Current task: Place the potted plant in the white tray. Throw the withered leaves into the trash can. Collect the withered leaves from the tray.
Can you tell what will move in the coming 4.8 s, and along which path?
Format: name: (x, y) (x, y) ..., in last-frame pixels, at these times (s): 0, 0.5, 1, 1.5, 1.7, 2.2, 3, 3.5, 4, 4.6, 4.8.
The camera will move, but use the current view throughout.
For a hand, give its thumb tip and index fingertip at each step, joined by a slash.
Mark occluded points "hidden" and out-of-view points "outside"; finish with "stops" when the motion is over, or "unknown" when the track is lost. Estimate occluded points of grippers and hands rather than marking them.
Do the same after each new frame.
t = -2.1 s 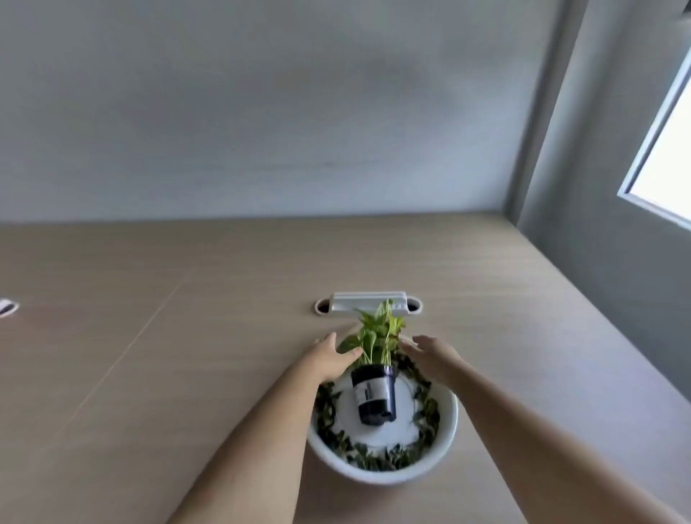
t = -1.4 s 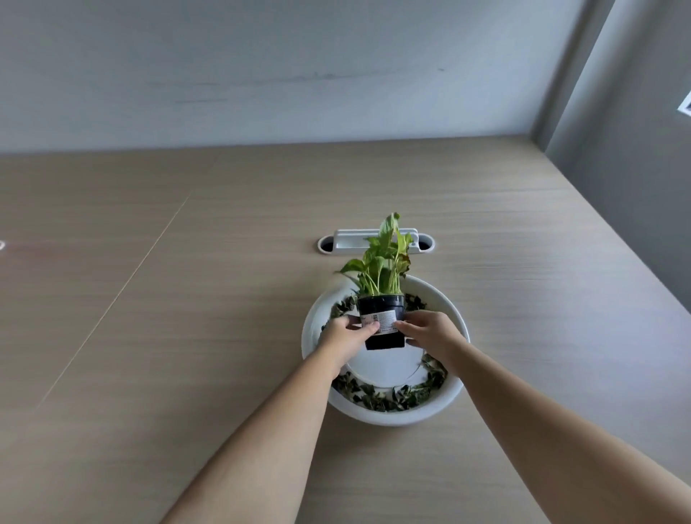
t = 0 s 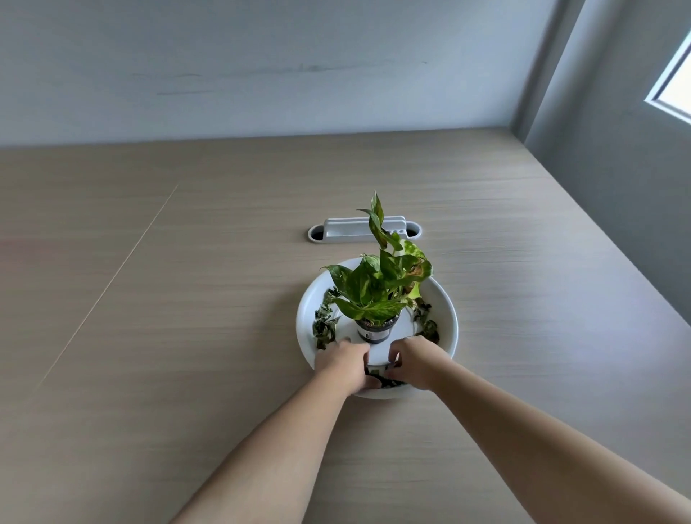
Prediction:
bunch of withered leaves: (373, 379) (373, 371) (404, 364) outside outside hidden hidden hidden hidden hidden hidden
bunch of withered leaves: (393, 376) (390, 374) (437, 351) outside outside hidden hidden hidden hidden hidden hidden
bunch of withered leaves: hidden (325, 342) (325, 342) (325, 342) (325, 342) (325, 342) (325, 342) (325, 342) (325, 342) (362, 373) (360, 355)
bunch of withered leaves: hidden hidden hidden hidden hidden hidden (431, 346) (431, 346) (421, 354) (408, 363) (414, 348)
left hand: (373, 379)/(364, 365) (357, 369)/(373, 375) (395, 364)/(410, 373) outside outside outside outside (378, 396)/(373, 385) (364, 378)/(356, 359) (348, 367)/(358, 372) (349, 358)/(356, 359)
right hand: (385, 372)/(393, 361) (400, 372)/(392, 372) (448, 354)/(433, 351) outside outside outside outside (479, 390)/(461, 383) (400, 376)/(407, 345) (417, 363)/(407, 370) (422, 346)/(410, 351)

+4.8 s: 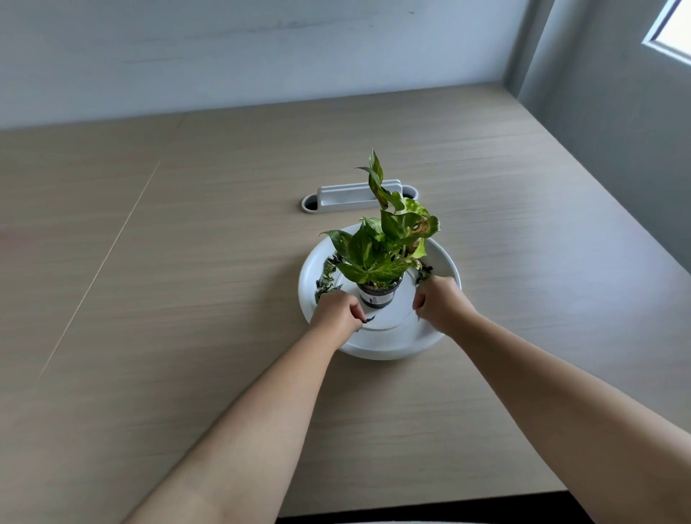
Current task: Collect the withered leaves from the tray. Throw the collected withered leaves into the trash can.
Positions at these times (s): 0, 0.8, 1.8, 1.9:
bunch of withered leaves: (365, 320) outside hidden hidden
bunch of withered leaves: (419, 309) outside hidden hidden
left hand: (355, 322)/(362, 323) outside outside outside
right hand: (427, 306)/(415, 312) outside outside outside

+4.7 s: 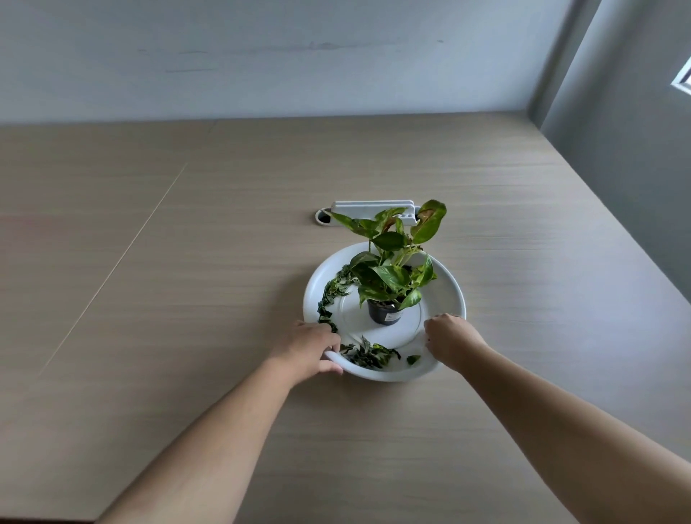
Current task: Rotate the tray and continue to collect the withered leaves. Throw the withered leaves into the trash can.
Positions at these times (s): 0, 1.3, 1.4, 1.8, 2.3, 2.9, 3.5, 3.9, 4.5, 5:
bunch of withered leaves: (368, 354) (368, 354) (368, 354) (368, 354) (380, 356) (375, 346) (503, 385) outside outside hidden
small bunch of withered leaves: (428, 337) (397, 348) (395, 348) (397, 345) (401, 348) (408, 338) (509, 360) outside outside hidden
left hand: (343, 367)/(333, 350) (347, 373)/(336, 352) (346, 373)/(335, 352) (352, 376)/(338, 356) (379, 366)/(378, 343) (366, 350)/(364, 342) (472, 377)/(468, 366) outside outside outside
right hand: (437, 337)/(432, 339) (407, 358)/(387, 342) (408, 351)/(386, 344) (407, 346)/(401, 349) (416, 349)/(406, 352) (421, 344)/(413, 345) (522, 374)/(508, 368) outside outside outside

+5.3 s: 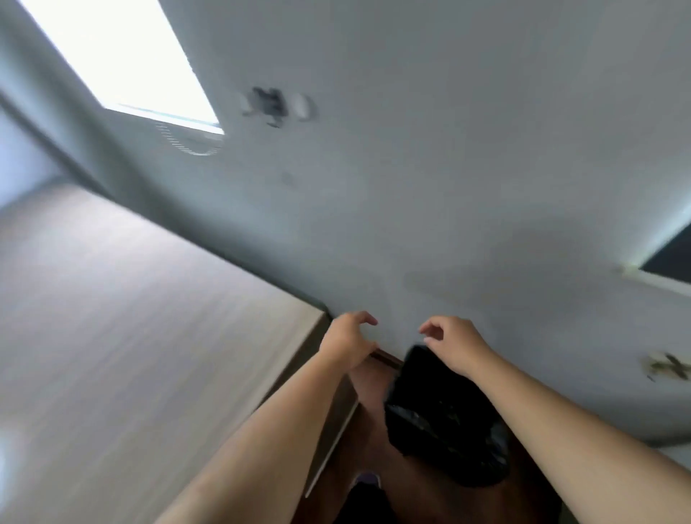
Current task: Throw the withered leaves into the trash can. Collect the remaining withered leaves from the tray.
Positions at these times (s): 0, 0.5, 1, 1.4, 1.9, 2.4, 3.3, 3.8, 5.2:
left hand: (376, 345)/(375, 325) (4, 521)/(9, 503) outside outside outside outside outside outside (441, 382)/(437, 379)
right hand: (426, 343)/(420, 338) (90, 445)/(85, 453) outside outside outside outside outside outside (499, 414)/(495, 412)

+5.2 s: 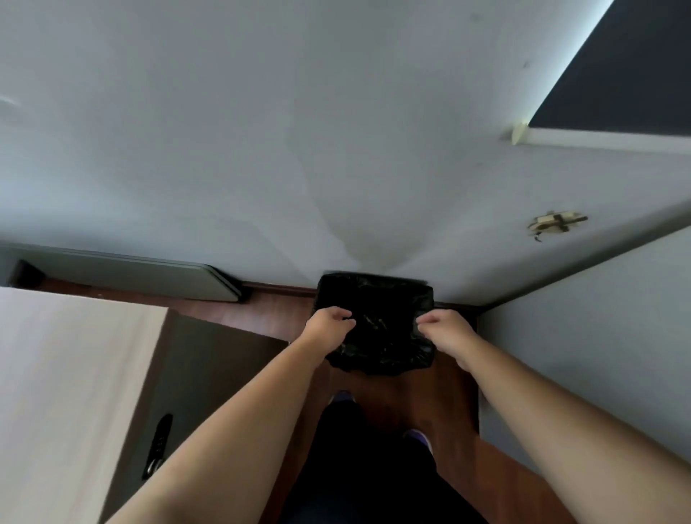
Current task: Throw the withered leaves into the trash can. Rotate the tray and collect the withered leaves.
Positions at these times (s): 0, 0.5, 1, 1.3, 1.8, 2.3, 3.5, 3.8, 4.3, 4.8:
left hand: (354, 318)/(350, 314) (174, 437)/(181, 425) outside outside outside outside outside outside outside outside
right hand: (417, 327)/(414, 325) (245, 370)/(234, 381) outside outside outside outside outside outside outside outside

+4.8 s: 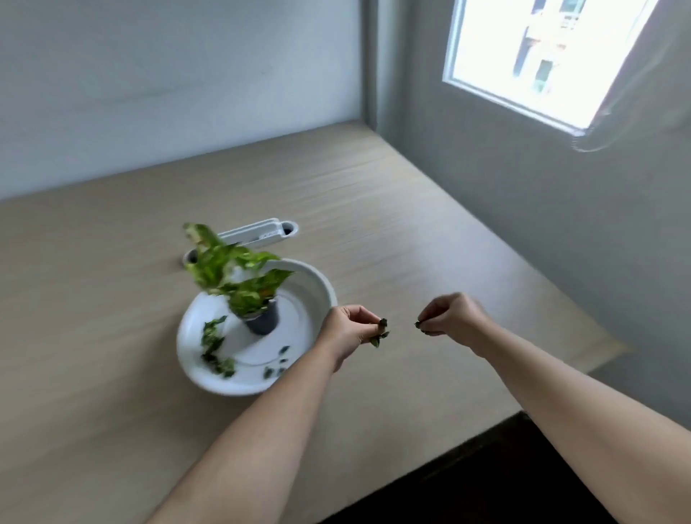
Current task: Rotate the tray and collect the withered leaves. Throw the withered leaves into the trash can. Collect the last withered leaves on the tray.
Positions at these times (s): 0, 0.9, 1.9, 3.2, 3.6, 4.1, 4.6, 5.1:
bunch of withered leaves: (379, 332) outside hidden hidden hidden hidden hidden hidden
small bunch of withered leaves: (419, 325) outside hidden hidden hidden hidden hidden hidden
dark withered leaf scraps: (269, 373) hidden hidden (273, 371) (275, 369) (266, 359) (312, 338) (658, 401)
dark withered leaf scraps: (284, 353) (284, 353) (284, 353) (284, 353) (284, 356) (282, 347) (336, 328) outside
left hand: (387, 332)/(380, 329) outside outside/(684, 414) (266, 375)/(273, 364) (266, 371)/(277, 367) (264, 362)/(263, 363) (313, 343)/(307, 344) (655, 404)/(654, 406)
right hand: (427, 333)/(424, 327) outside outside (281, 373)/(284, 343) (294, 355)/(288, 360) (291, 348)/(286, 349) (343, 329)/(340, 329) outside

